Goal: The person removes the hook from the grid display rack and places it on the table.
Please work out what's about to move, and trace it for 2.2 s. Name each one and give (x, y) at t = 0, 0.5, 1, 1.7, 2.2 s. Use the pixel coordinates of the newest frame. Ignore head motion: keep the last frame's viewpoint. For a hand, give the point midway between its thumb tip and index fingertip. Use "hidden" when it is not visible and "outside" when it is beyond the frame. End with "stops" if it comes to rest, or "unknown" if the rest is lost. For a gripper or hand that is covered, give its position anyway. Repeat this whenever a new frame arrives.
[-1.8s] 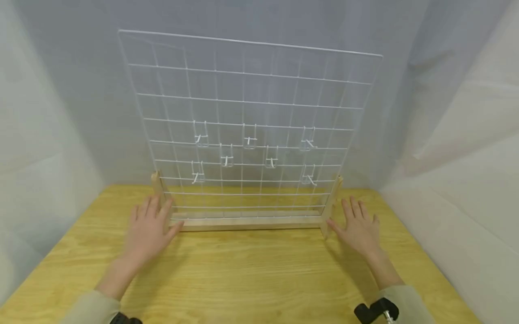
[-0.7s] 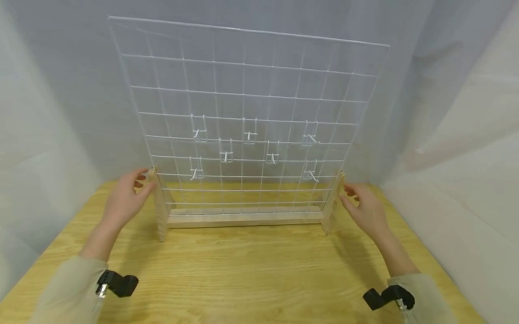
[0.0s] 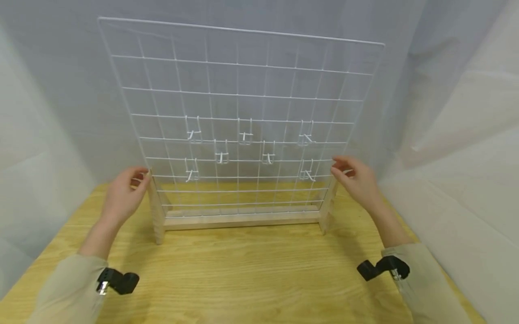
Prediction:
right hand: (323, 165) (316, 146) (307, 135) (296, 136) (296, 135)

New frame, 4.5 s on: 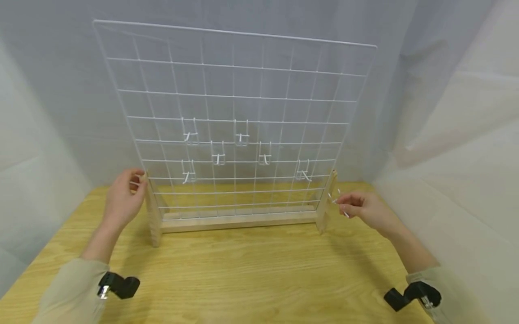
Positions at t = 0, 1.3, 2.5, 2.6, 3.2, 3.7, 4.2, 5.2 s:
white wire hook: (335, 201) (305, 245) (303, 257) stops
right hand: (329, 204) (302, 243) (298, 254) (298, 254) (303, 239) (305, 215) (308, 200) (307, 175)

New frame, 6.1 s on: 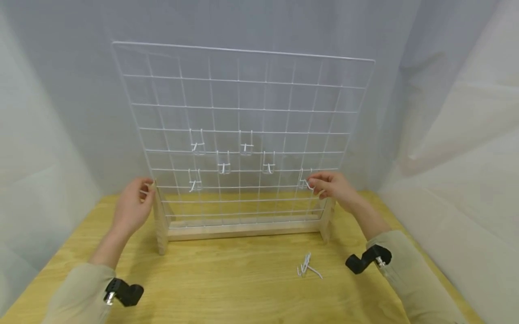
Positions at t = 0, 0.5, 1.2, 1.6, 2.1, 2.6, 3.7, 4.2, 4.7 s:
white wire hook: (306, 182) (306, 183) (313, 177) (313, 179) (308, 186) (295, 199) (271, 241) (270, 250) (270, 255)
right hand: (300, 181) (298, 182) (305, 179) (306, 180) (302, 188) (293, 201) (268, 239) (268, 247) (268, 251)

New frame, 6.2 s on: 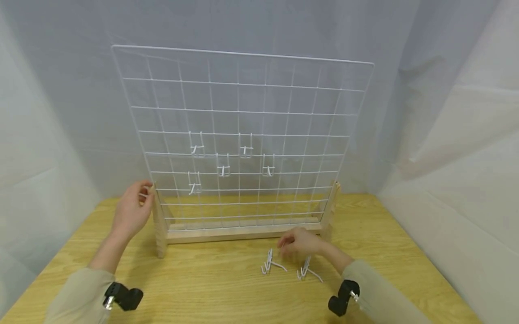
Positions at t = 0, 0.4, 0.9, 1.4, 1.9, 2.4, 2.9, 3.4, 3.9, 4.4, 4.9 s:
white wire hook: (268, 168) (268, 168) (268, 168) (268, 168) (268, 168) (268, 168) (268, 168) (269, 168) (269, 169) (273, 166) (268, 179)
right hand: (273, 247) (275, 236) (276, 224) (276, 214) (273, 200) (272, 182) (265, 170) (259, 168) (260, 168) (263, 167) (262, 182)

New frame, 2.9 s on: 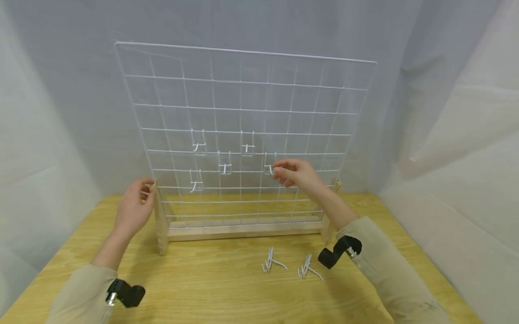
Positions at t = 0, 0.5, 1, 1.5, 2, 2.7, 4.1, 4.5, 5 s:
white wire hook: (270, 167) (270, 167) (271, 168) (274, 165) (270, 177) (257, 207) (226, 239) (222, 246) (217, 256)
right hand: (266, 168) (261, 166) (261, 167) (264, 166) (263, 180) (251, 211) (225, 241) (221, 245) (217, 254)

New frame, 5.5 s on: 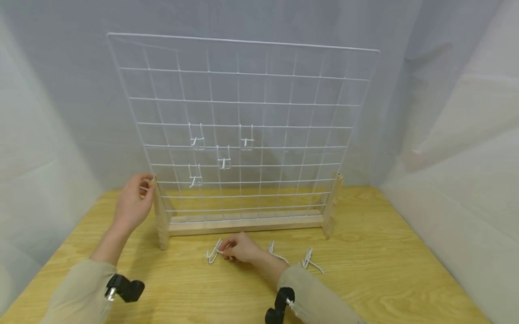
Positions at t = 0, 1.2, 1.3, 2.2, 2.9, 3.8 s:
right hand: (216, 249) (223, 240) (225, 236) (240, 211) (246, 190) (247, 158)

